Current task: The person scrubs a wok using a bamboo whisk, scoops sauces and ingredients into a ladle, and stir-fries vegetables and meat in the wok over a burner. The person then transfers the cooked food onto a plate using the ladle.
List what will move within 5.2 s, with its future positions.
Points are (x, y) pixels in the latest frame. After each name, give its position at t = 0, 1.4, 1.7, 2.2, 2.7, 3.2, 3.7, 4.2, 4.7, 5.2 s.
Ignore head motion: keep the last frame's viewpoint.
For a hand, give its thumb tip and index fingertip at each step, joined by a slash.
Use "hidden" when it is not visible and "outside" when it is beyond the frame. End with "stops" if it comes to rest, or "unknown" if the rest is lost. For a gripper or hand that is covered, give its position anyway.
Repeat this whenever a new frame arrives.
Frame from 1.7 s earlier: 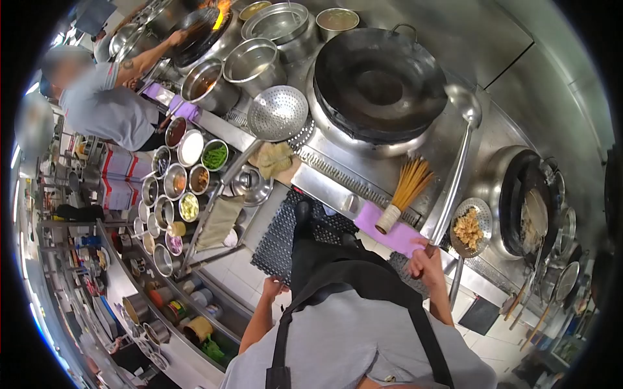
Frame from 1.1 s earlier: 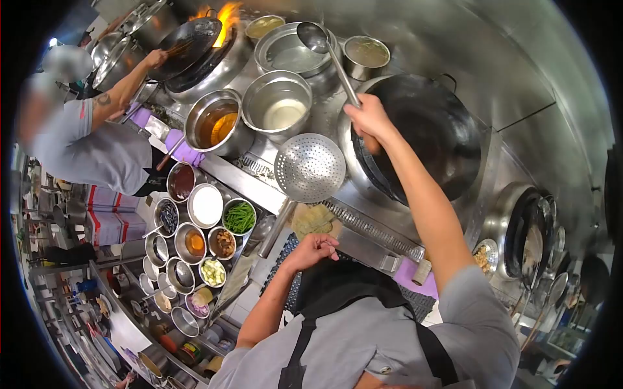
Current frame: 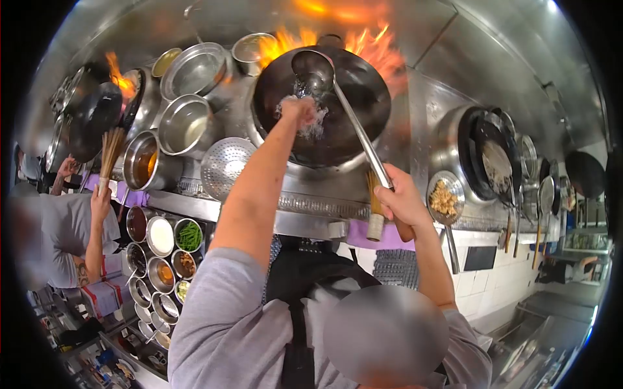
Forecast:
long steel ladle with wooden handle: (352, 122) (399, 208) stops
bamboo wok whisk: (375, 206) (331, 135) (290, 108) (312, 129) (336, 134) (314, 136) (411, 142) (418, 191) (345, 113) (352, 113)
black wok with loop handles: (321, 105) (321, 105) (321, 105) (321, 105) (321, 105) (321, 105) (315, 107) (310, 111) (335, 108) (357, 112)
left hand: (313, 102)/(308, 103) (233, 215)/(235, 222) (234, 232)/(235, 226) (243, 217)/(248, 224) (248, 232)/(249, 232) (280, 219)/(283, 217) (277, 144)/(271, 157) (250, 126)/(243, 145) (312, 163)/(301, 176) (342, 184)/(331, 190)
right hand: (378, 189)/(371, 173) (373, 170)/(359, 138) (306, 134)/(303, 110) (332, 154)/(321, 130) (363, 155)/(347, 133) (336, 162)/(324, 136) (406, 176)/(424, 152) (412, 224)/(428, 204) (343, 157)/(355, 125) (334, 150)/(356, 126)

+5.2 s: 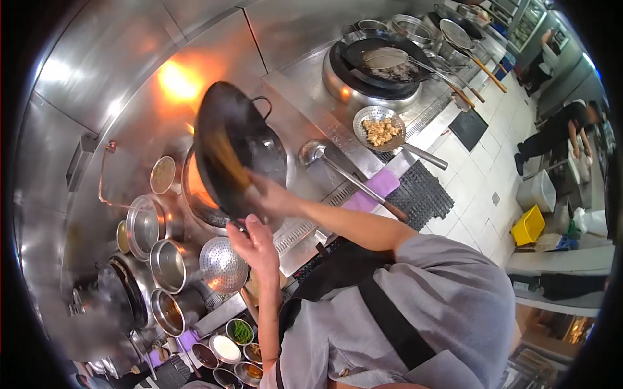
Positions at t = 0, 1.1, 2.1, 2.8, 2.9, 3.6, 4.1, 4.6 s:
long steel ladle with wooden handle: (349, 178) (349, 178) (349, 178) (349, 178) (349, 178) (349, 178) (345, 173) (238, 196)
bamboo wok whisk: (232, 163) (215, 188) (219, 196) (238, 106) (243, 113) (315, 185) (323, 193) (323, 193)
black wok with loop handles: (240, 156) (226, 170) (224, 167) (223, 168) (222, 167) (226, 168) (223, 174) (223, 174)
left hand: (250, 216)/(250, 226) (265, 207)/(260, 211) (262, 205)/(261, 212) (261, 205)/(260, 212) (262, 205)/(260, 212) (262, 205)/(261, 212) (260, 226)/(249, 221) (339, 322)/(337, 327)
right hand: (247, 195)/(244, 166) (240, 194)/(232, 183) (247, 197)/(238, 185) (261, 120)/(249, 103) (259, 130)/(249, 114) (345, 206)/(339, 184) (376, 201)/(373, 187) (290, 227)/(278, 217)

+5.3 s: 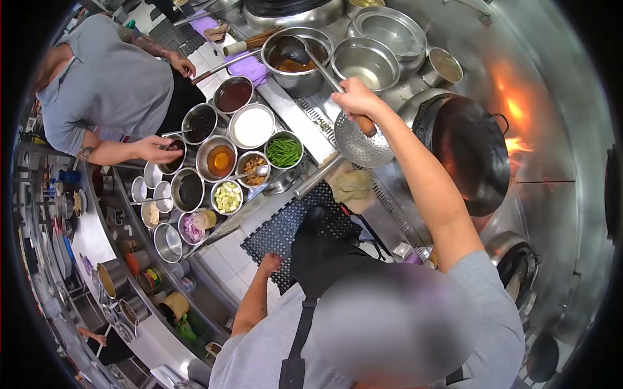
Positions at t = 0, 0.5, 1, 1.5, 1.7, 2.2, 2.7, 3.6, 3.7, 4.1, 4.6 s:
long steel ladle with wooden handle: (326, 76) (406, 110) (503, 215) (493, 237) (479, 230) (439, 245) (345, 213) (291, 228) (288, 232) (268, 237) (236, 252)
small metal spoon: hidden hidden hidden hidden hidden (251, 177) (248, 180) (248, 181) (246, 184) (240, 186) (242, 179)
left hand: (281, 257)/(282, 262) (325, 237)/(321, 233) (370, 271)/(385, 258) (375, 270)/(381, 260) (360, 264)/(361, 257) (228, 182)/(223, 180) (240, 191)/(240, 190) (242, 183)/(242, 185) (238, 186)/(239, 189) (231, 195)/(232, 196) (235, 192)/(233, 191)
right hand: (332, 97)/(338, 98) (420, 142)/(397, 133) (473, 243)/(474, 230) (451, 268)/(464, 258) (448, 264)/(461, 255) (453, 266)/(448, 245) (401, 271)/(395, 249) (370, 277)/(364, 254) (367, 277)/(362, 255) (353, 268)/(346, 248) (332, 264)/(321, 249)

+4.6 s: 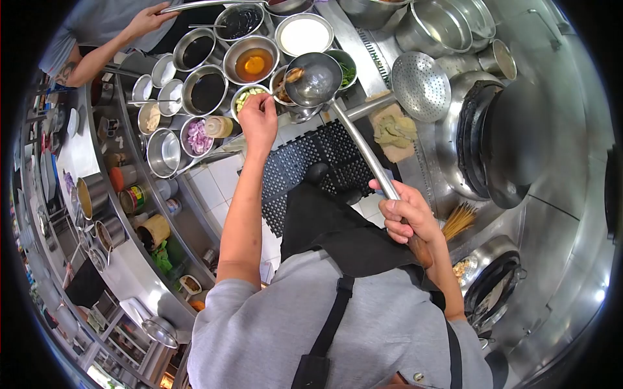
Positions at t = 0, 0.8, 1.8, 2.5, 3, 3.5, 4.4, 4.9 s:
long steel ladle with wooden handle: (355, 138) (344, 128) (333, 103) (331, 115) (347, 123) (374, 131) (352, 138) (357, 144)
small metal spoon: (284, 84) (290, 102) (289, 63) (288, 65) (280, 88) (255, 104) (257, 83) (263, 100)
left hand: (271, 97)/(269, 96) (279, 91)/(277, 91) (270, 80)/(267, 81) (274, 65)/(273, 66) (271, 91)/(269, 91) (256, 104)/(252, 101) (248, 92)/(249, 88) (257, 102)/(260, 93)
right hand: (388, 206)/(374, 185) (376, 200)/(367, 179) (368, 181)/(365, 153) (365, 190)/(361, 166) (373, 193)/(368, 166) (399, 211)/(396, 182) (374, 207)/(363, 181) (374, 209)/(362, 186)

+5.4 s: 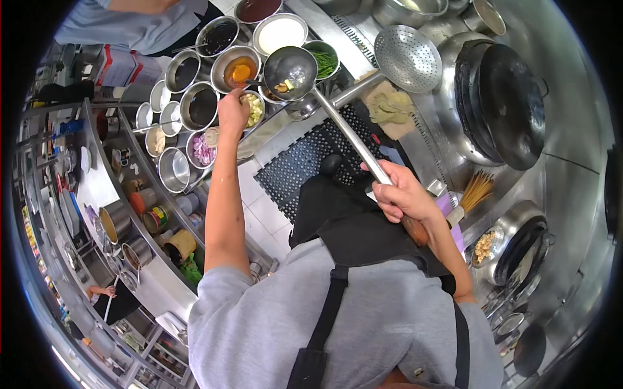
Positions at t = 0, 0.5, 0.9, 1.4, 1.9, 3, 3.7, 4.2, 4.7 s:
long steel ladle with wooden handle: (341, 124) (455, 142) (509, 163) (506, 149) (509, 155) stops
small steel bowl: hidden hidden hidden (113, 266) (113, 266) hidden (140, 288) (175, 310) (176, 305)
white plate: hidden hidden hidden hidden (116, 283) (118, 262) (138, 284) (176, 305) (178, 305)
left hand: (246, 100)/(245, 91) (347, 81)/(353, 76) (340, 186)/(342, 178) (266, 235)/(269, 236) (178, 286)/(178, 284) (124, 262)/(118, 261) (148, 284)/(149, 283) (183, 302)/(182, 304) (181, 304)/(185, 305)
right hand: (378, 192)/(364, 170) (468, 233)/(455, 204) (493, 203)/(503, 191) (494, 180)/(505, 167) (342, 214)/(344, 199) (205, 225)/(207, 227) (171, 238)/(174, 237) (164, 245)/(166, 243) (185, 253)/(187, 250)

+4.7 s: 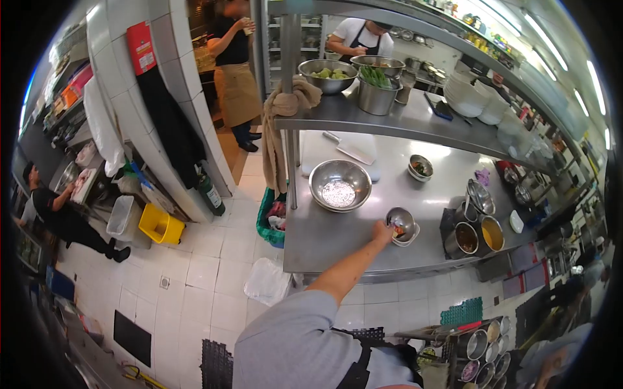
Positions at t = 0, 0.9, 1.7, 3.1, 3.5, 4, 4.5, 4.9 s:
small steel bowl: (400, 224) (467, 366) hidden (417, 371) (360, 252) (370, 227) hidden hidden
left hand: (393, 225)/(387, 227) (451, 357)/(452, 356) unknown
right hand: (443, 317)/(442, 318) outside unknown

